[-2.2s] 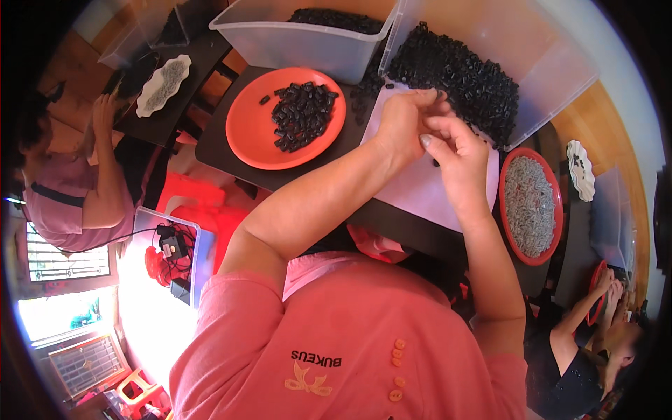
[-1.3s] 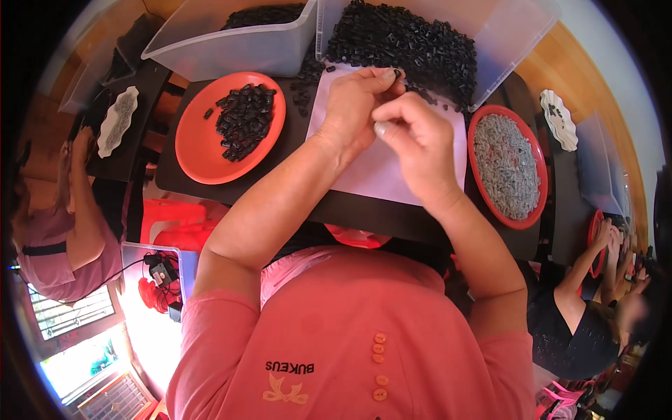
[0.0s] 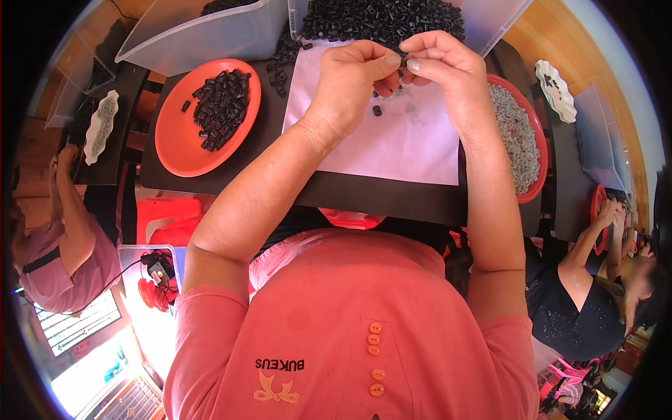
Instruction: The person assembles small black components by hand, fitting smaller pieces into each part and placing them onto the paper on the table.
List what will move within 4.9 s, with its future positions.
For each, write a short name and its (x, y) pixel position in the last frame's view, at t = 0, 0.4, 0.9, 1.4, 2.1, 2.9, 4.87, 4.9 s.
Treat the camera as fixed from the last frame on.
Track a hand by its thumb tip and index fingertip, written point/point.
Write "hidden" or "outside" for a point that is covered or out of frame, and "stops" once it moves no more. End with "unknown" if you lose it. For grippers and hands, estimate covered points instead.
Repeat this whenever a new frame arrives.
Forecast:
small black plastic component: (403, 62) (401, 66) (403, 67) (406, 66) (408, 68) stops
left hand: (397, 57)/(401, 67) (393, 59)/(397, 68) (395, 64)/(398, 71) (397, 63)/(399, 71) (399, 65)/(399, 74) (406, 73)/(406, 77) stops
right hand: (412, 63)/(404, 49) (409, 65)/(404, 56) (414, 68)/(400, 55) (418, 67)/(404, 48) (421, 65)/(415, 50) (425, 67)/(424, 52) (424, 67)/(413, 56) (425, 67)/(412, 56)

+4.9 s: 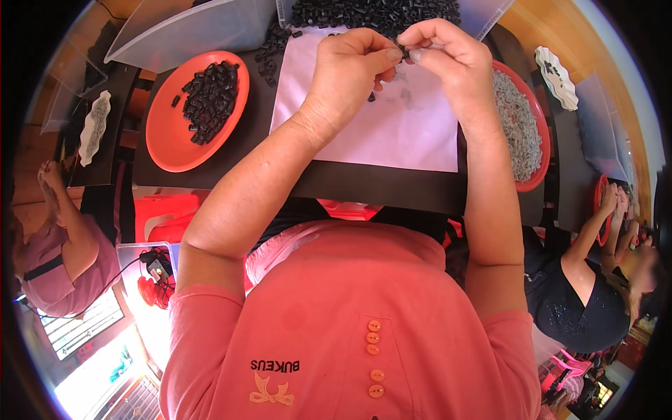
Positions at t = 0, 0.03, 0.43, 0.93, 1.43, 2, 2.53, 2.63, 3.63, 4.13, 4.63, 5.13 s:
small black plastic component: (405, 52) (406, 52) (403, 51) (402, 55) (402, 57) (387, 51) hidden hidden hidden hidden hidden hidden
left hand: (399, 53)/(397, 59) (400, 54)/(397, 59) (398, 54)/(395, 59) (394, 57)/(392, 60) (396, 61)/(391, 65) (377, 49)/(380, 56) (373, 52)/(376, 54) (368, 47)/(373, 49) (360, 90)/(363, 82) (370, 94)/(369, 84) (384, 81)/(382, 76) (384, 26)/(397, 40)
right hand: (417, 51)/(406, 39) (418, 51)/(405, 40) (413, 49)/(403, 38) (416, 53)/(397, 40) (413, 56)/(394, 43) (387, 58)/(372, 36) (371, 65)/(362, 46) (369, 60)/(361, 40) (405, 76)/(394, 73) (408, 78)/(397, 76) (416, 49)/(410, 42) (401, 29)/(398, 27)

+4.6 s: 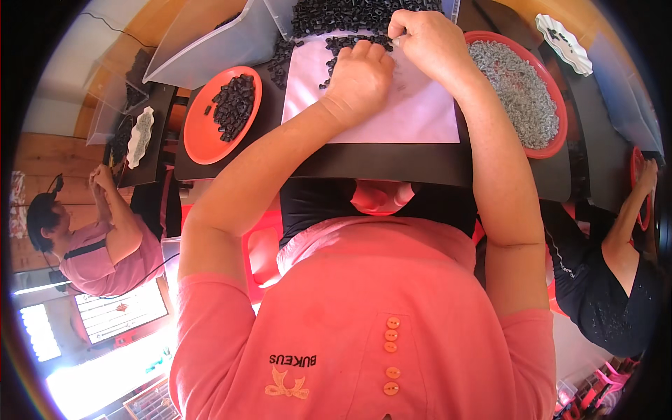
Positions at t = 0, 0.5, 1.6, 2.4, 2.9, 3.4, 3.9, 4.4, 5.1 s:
small black plastic component: hidden (369, 24) (366, 47) (369, 38) hidden hidden hidden hidden hidden
left hand: (383, 72)/(380, 68) (361, 21)/(377, 30) (359, 51)/(361, 49) (360, 36)/(368, 39) (351, 33)/(354, 39) (343, 32)/(346, 36) (341, 30)/(344, 36) (324, 27)/(331, 32) (328, 28)/(336, 31)
right hand: (403, 37)/(397, 31) (373, 20)/(370, 19) (369, 44)/(369, 45) (376, 39)/(371, 32) (385, 57)/(379, 53) (379, 60)/(373, 55) (373, 65)/(367, 62) (346, 60)/(341, 53) (337, 61)/(326, 59)

